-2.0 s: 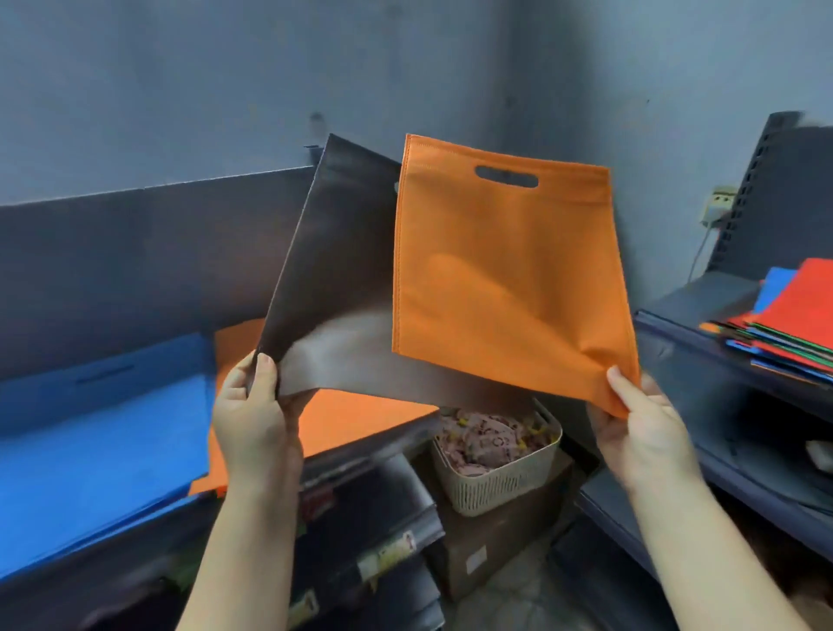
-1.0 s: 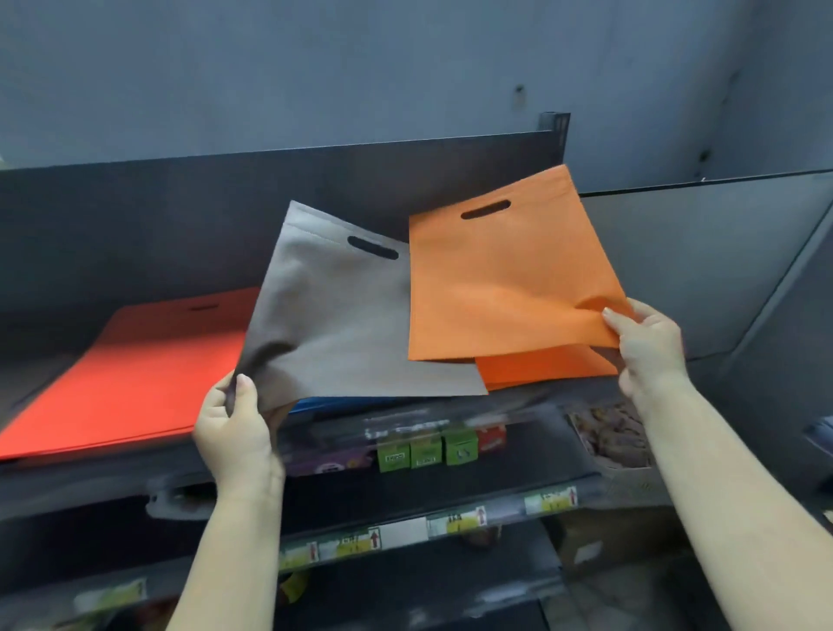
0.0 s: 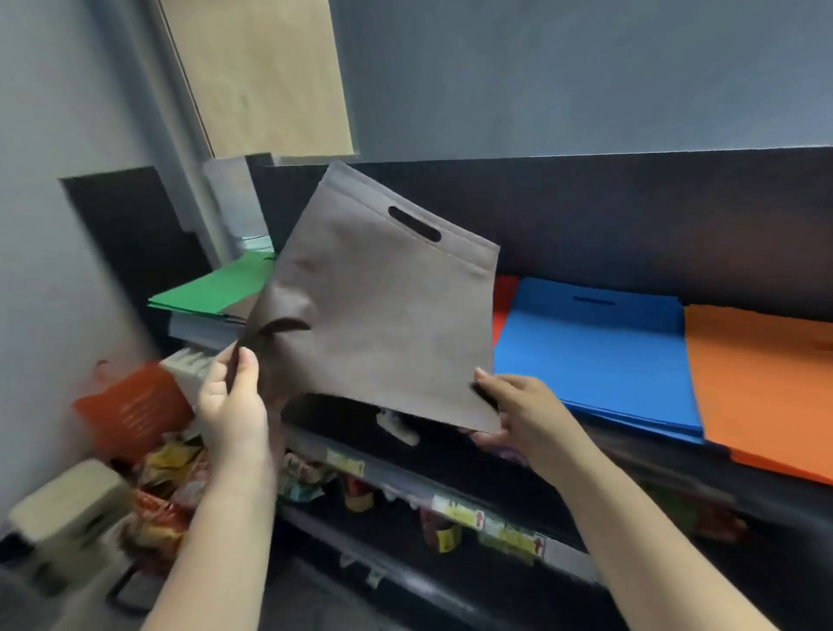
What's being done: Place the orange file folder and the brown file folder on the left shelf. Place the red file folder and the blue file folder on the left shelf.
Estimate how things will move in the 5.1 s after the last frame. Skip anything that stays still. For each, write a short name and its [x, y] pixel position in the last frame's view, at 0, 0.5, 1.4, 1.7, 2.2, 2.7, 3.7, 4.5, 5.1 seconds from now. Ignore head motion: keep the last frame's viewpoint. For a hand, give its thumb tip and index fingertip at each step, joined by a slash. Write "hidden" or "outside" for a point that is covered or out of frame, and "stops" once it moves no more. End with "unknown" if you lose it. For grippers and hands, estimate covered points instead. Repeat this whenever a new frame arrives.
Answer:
brown bag-style folder: [380, 302] [248, 290] [299, 298] [310, 300] [322, 301] stops
left hand: [241, 348]/[247, 343] [141, 343]/[144, 335] [233, 299]/[236, 299] [249, 306]/[255, 300] [274, 282]/[277, 266] [561, 343]/[571, 323] unknown
right hand: [467, 379]/[465, 395] [322, 335]/[319, 333] [344, 310]/[350, 313] [353, 316]/[362, 317] [366, 296]/[378, 296] [632, 372]/[660, 355] unknown

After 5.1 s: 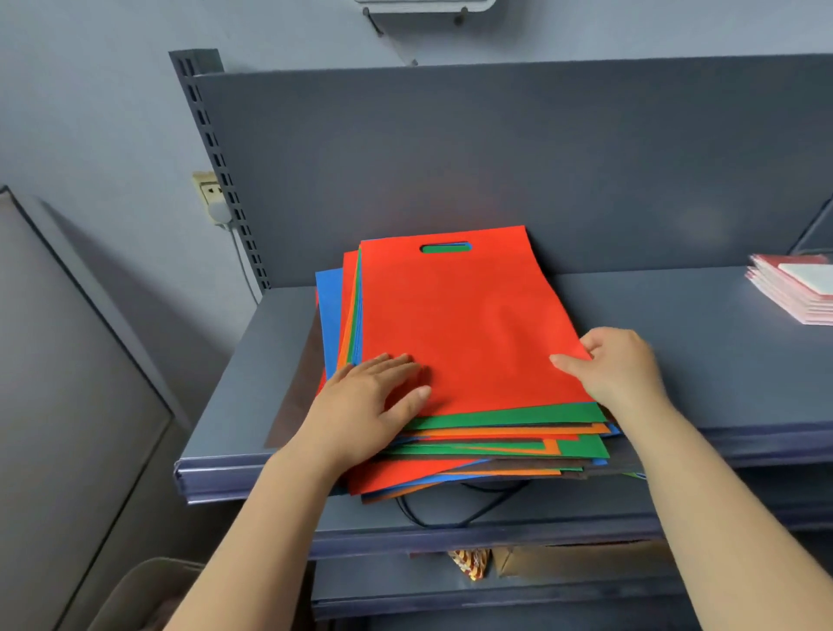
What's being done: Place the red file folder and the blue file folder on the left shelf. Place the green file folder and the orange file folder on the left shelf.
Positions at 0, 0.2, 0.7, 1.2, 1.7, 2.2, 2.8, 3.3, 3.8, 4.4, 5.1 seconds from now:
red bag-style folder: [462, 323] [497, 314] [506, 302] [522, 440] hidden hidden hidden hidden hidden hidden hidden
blue bag-style folder: [359, 312] [359, 312] [362, 335] [258, 406] hidden hidden hidden hidden hidden hidden hidden
left hand: [424, 385]/[422, 353] [386, 378]/[364, 351] [330, 373]/[321, 367] [125, 496]/[148, 466] unknown
right hand: [551, 354]/[581, 363] [597, 338]/[609, 345] [600, 328]/[598, 308] [587, 375]/[586, 356] outside unknown

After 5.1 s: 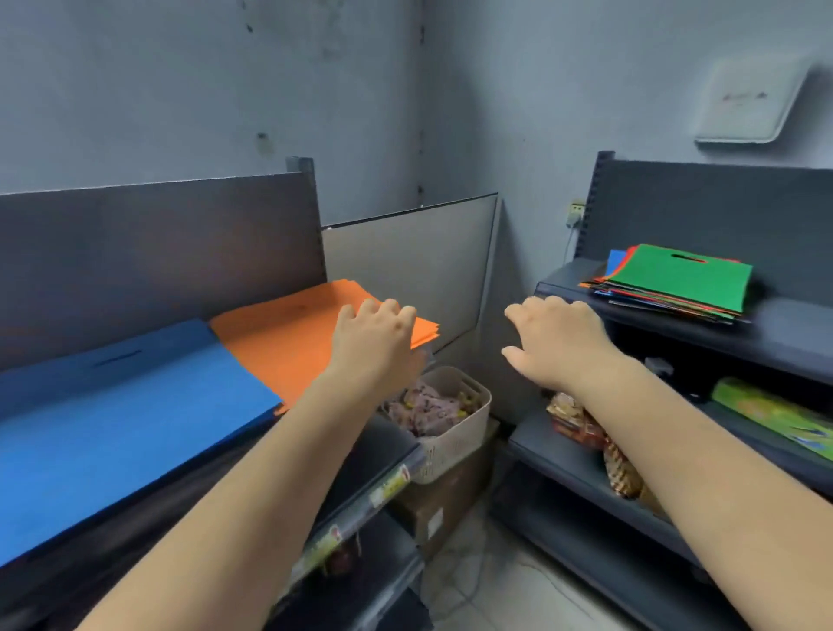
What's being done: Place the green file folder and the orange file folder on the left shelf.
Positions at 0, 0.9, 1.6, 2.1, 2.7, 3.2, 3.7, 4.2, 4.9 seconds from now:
green bag-style folder: [683, 277] [683, 277] [678, 276] [705, 283] [698, 278] [692, 248] [553, 232] [382, 253] [23, 351]
orange bag-style folder: hidden hidden [644, 242] [644, 242] [638, 246] [618, 229] [476, 242] [338, 341] [312, 335]
left hand: [426, 344]/[409, 313] [642, 284]/[633, 271] [658, 291]/[642, 291] [624, 282]/[610, 277] [615, 261]/[616, 263] [570, 252]/[577, 254] [430, 280]/[439, 282] [268, 329]/[265, 333] outside
right hand: [495, 336]/[508, 310] [711, 296]/[729, 288] [721, 302]/[738, 315] [773, 311]/[779, 309] [759, 301]/[759, 292] [760, 287]/[761, 273] [614, 281]/[623, 272] [470, 284]/[471, 272] [210, 357]/[200, 340]

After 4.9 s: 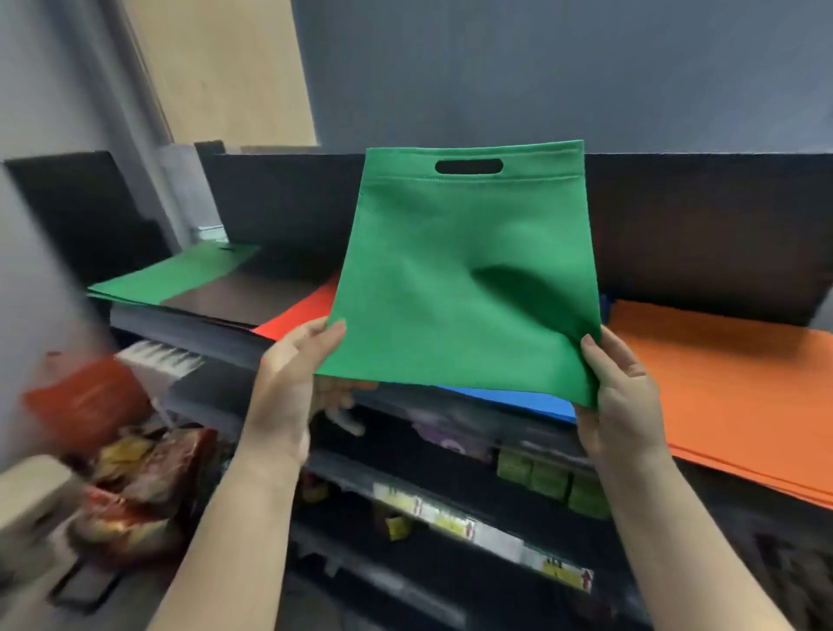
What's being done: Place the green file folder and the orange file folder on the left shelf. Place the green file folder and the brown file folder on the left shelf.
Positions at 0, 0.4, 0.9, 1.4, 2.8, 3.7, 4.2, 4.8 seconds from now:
green bag-style folder: [469, 271] [201, 285] [55, 271] [107, 258] [184, 273] stops
left hand: [350, 324]/[360, 316] [96, 373]/[71, 347] outside [15, 297]/[15, 282] [231, 265]/[245, 241] [787, 571]/outside unknown
right hand: [576, 341]/[576, 321] [304, 327]/[298, 308] [146, 310]/[137, 302] [169, 281]/[166, 283] [263, 290]/[285, 274] outside unknown

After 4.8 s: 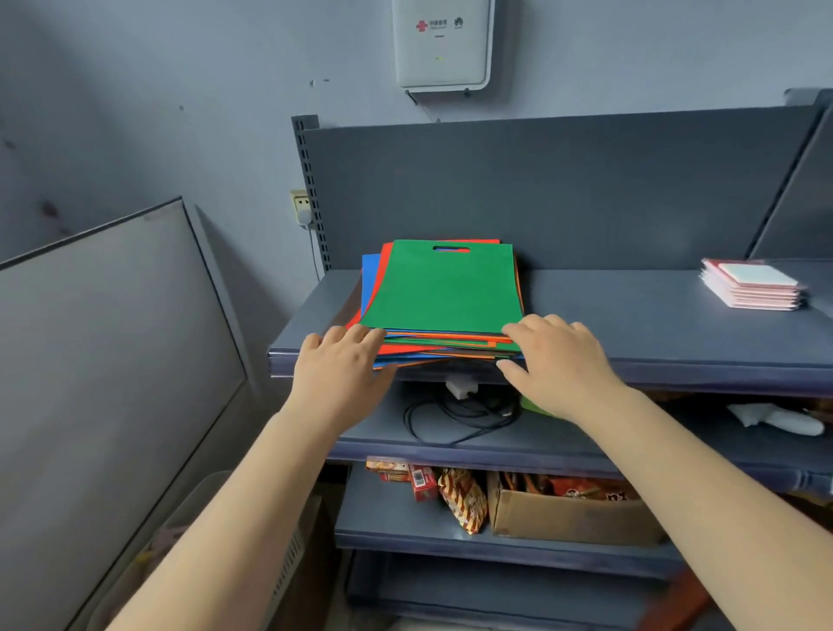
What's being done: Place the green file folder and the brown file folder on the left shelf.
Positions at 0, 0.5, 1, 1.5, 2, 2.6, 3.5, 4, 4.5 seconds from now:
green bag-style folder: [446, 286] [446, 286] [466, 284] [476, 281] [462, 276] [281, 369] hidden hidden hidden
brown bag-style folder: hidden hidden [389, 286] [391, 286] [358, 290] outside hidden hidden hidden
left hand: [395, 357]/[382, 327] [390, 322]/[382, 310] [391, 314]/[377, 306] [367, 304]/[358, 304] [315, 325]/[327, 312] outside unknown
right hand: [493, 352]/[500, 323] [495, 315]/[519, 305] [534, 310]/[546, 316] [556, 310]/[546, 293] [551, 320]/[543, 301] [415, 411]/[401, 384] unknown

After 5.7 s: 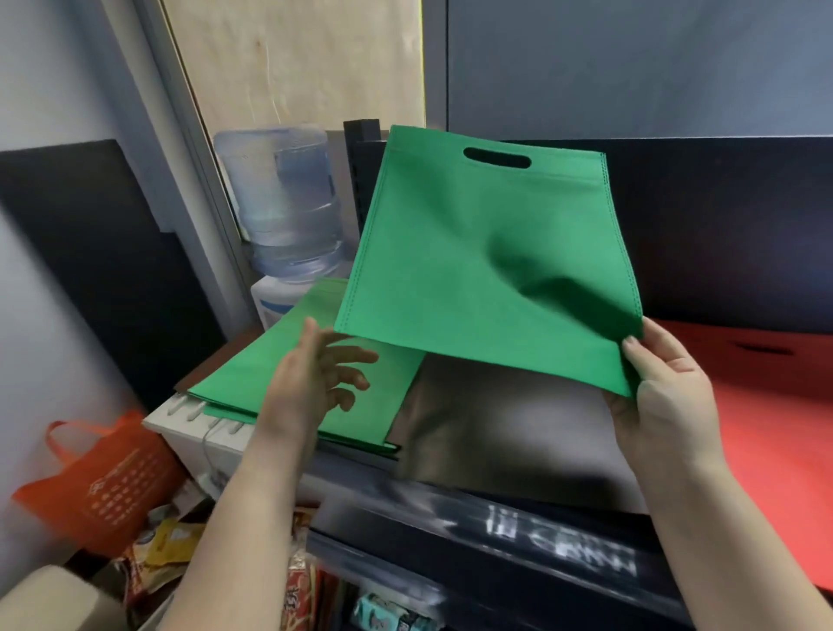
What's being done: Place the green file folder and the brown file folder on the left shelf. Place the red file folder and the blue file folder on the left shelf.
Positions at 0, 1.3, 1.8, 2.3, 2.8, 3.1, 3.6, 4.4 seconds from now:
green bag-style folder: [492, 258] [345, 359] [345, 359] hidden hidden hidden hidden hidden
left hand: [314, 315]/[360, 332] [265, 352]/[264, 329] [606, 363]/[597, 313] outside unknown
right hand: [619, 335]/[619, 307] [442, 370]/[459, 351] [778, 415]/[810, 386] unknown

